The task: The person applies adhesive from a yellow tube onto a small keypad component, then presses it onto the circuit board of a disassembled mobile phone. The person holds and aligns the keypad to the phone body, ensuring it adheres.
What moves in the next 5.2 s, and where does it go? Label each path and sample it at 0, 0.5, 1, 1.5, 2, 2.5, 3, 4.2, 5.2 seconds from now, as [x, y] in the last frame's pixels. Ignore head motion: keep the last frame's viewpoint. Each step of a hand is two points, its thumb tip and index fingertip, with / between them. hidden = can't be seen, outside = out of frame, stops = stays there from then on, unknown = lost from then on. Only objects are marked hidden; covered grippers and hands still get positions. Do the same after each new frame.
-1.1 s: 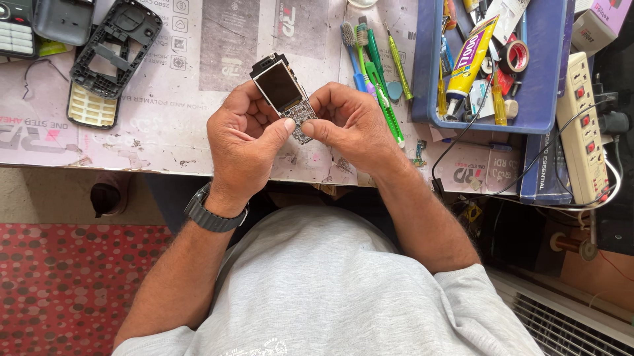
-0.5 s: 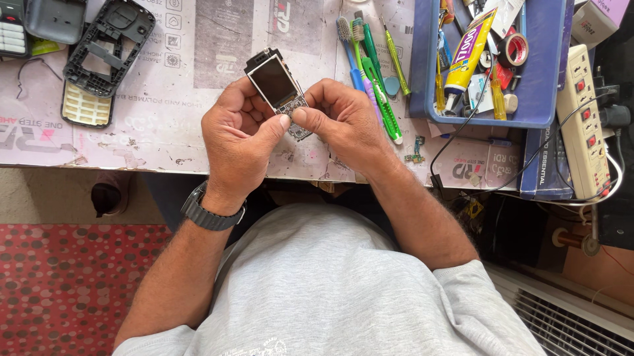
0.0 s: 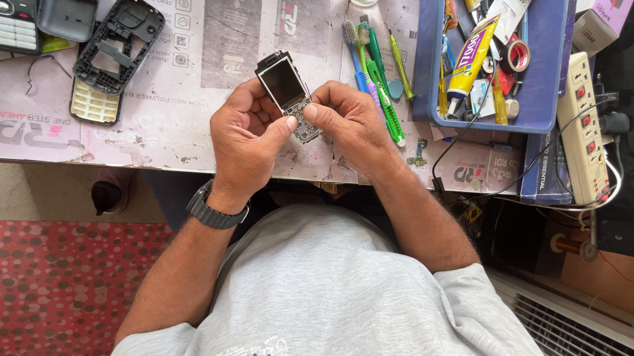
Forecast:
right hand: [306, 111]/[307, 113] [307, 109]/[308, 114] [293, 118]/[301, 118] [297, 116]/[299, 117] [306, 111]/[304, 118] [296, 120]/[306, 117] [306, 111]/[308, 114] [298, 117]/[306, 114] [305, 127]/[308, 114]

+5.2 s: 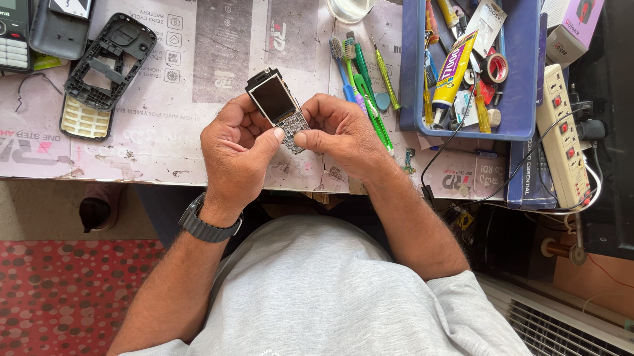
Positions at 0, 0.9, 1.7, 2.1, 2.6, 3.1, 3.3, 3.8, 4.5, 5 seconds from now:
right hand: [297, 140]/[299, 127] [303, 125]/[298, 127] [292, 133]/[298, 131] [292, 131]/[297, 130] [288, 140]/[296, 130] [301, 149]/[299, 131] [305, 148]/[299, 129] [300, 132]/[300, 131] [306, 145]/[298, 128] [301, 135]/[299, 127]

